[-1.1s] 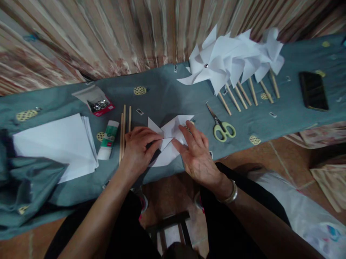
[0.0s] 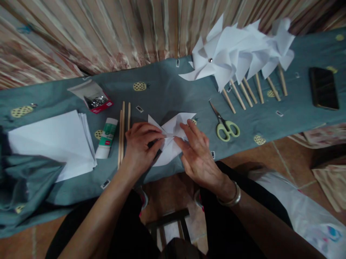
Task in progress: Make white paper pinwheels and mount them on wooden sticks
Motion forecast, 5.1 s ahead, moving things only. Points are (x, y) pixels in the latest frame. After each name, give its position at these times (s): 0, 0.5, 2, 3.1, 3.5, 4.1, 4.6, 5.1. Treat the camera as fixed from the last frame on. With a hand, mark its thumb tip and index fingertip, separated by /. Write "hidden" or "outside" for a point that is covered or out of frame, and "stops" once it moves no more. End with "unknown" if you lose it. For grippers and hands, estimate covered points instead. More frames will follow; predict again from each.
left hand: (163, 138)/(166, 140) (163, 138)/(166, 141) (167, 137)/(168, 141) (167, 137)/(168, 140) (168, 137)/(168, 140) (168, 137)/(169, 140) (164, 137)/(168, 135) (167, 146)/(174, 145)

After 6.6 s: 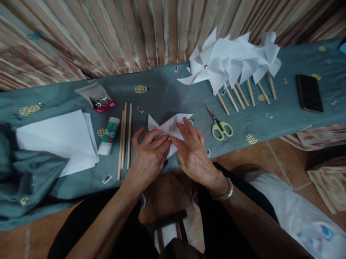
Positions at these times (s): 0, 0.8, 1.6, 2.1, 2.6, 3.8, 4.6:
left hand: (165, 148)/(174, 142) (167, 146)/(175, 142) (168, 145)/(174, 143) (168, 145)/(174, 142) (168, 145)/(175, 141) (168, 145)/(173, 144) (154, 140)/(162, 129)

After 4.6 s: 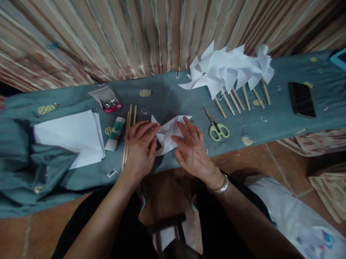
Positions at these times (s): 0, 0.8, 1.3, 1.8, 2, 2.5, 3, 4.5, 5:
white paper pinwheel without a stick: (169, 134) (169, 135) (170, 137) (169, 139) (168, 138) (168, 137) (167, 139) (161, 139) (158, 143)
left hand: (156, 138)/(163, 128) (155, 135)/(152, 130) (165, 139)/(164, 132) (168, 143)/(169, 135) (167, 143)/(167, 135) (171, 148)/(169, 134) (172, 144)/(167, 137) (164, 142)/(159, 132) (159, 147)/(154, 137)
right hand: (178, 148)/(171, 140) (177, 143)/(171, 141) (178, 145)/(172, 143) (177, 150)/(170, 142) (175, 153)/(169, 141) (166, 163)/(170, 140) (165, 168)/(167, 143) (192, 151)/(181, 134) (169, 149)/(175, 125)

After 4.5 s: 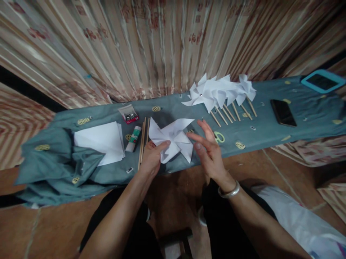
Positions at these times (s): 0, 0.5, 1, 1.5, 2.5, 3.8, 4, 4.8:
white paper pinwheel without a stick: (171, 140) (169, 142) (172, 146) (173, 146) (147, 139) (22, 130) (24, 129) (136, 131)
silver thumbtack: (90, 117) (90, 117) (90, 117) (90, 117) (90, 117) hidden hidden (169, 136)
left hand: (174, 141)/(169, 136) (171, 144)/(166, 139) (175, 147)/(169, 143) (176, 149)/(170, 143) (147, 142)/(144, 140) (32, 135)/(14, 130) (36, 134)/(18, 127) (140, 133)/(138, 134)
right hand: (195, 145)/(186, 135) (179, 144)/(181, 130) (172, 147)/(176, 137) (172, 147)/(176, 139) (172, 130)/(171, 129) unknown

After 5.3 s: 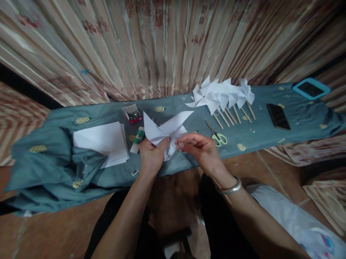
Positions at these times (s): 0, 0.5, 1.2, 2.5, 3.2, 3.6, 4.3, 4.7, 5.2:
white paper pinwheel without a stick: (168, 135) (171, 135) (173, 135) (175, 139) stops
left hand: (171, 137)/(167, 135) (173, 137)/(171, 134) (174, 138)/(172, 134) (180, 141)/(176, 139) stops
right hand: (178, 145)/(180, 143) (179, 147)/(178, 147) (185, 147)/(178, 147) (181, 144)/(181, 144) stops

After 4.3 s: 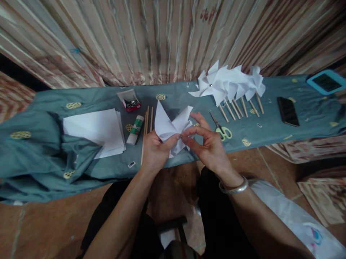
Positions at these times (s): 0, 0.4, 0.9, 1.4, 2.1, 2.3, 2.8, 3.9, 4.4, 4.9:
white paper pinwheel without a stick: (177, 132) (177, 132) (177, 132) (178, 134) (177, 135) (177, 135) (176, 135) (173, 132) (181, 135) (185, 136)
silver thumbtack: (181, 135) (181, 136) (181, 136) (181, 138) (180, 139) (180, 139) (180, 138) (193, 126) hidden hidden
left hand: (180, 135)/(177, 132) (180, 135)/(177, 132) (180, 135)/(176, 133) (179, 137)/(176, 135) (179, 140)/(177, 136) (179, 140)/(176, 137) (178, 138)/(176, 137) (174, 133)/(168, 127) (183, 135)/(178, 129) (189, 136)/(177, 126)
right hand: (182, 137)/(183, 138) (182, 138)/(182, 138) (182, 138)/(182, 139) (182, 139)/(182, 140) (181, 140)/(182, 142) (181, 140)/(182, 142) (182, 140)/(182, 141) (190, 137)/(186, 134) (187, 137)/(187, 129) (187, 137)/(189, 132)

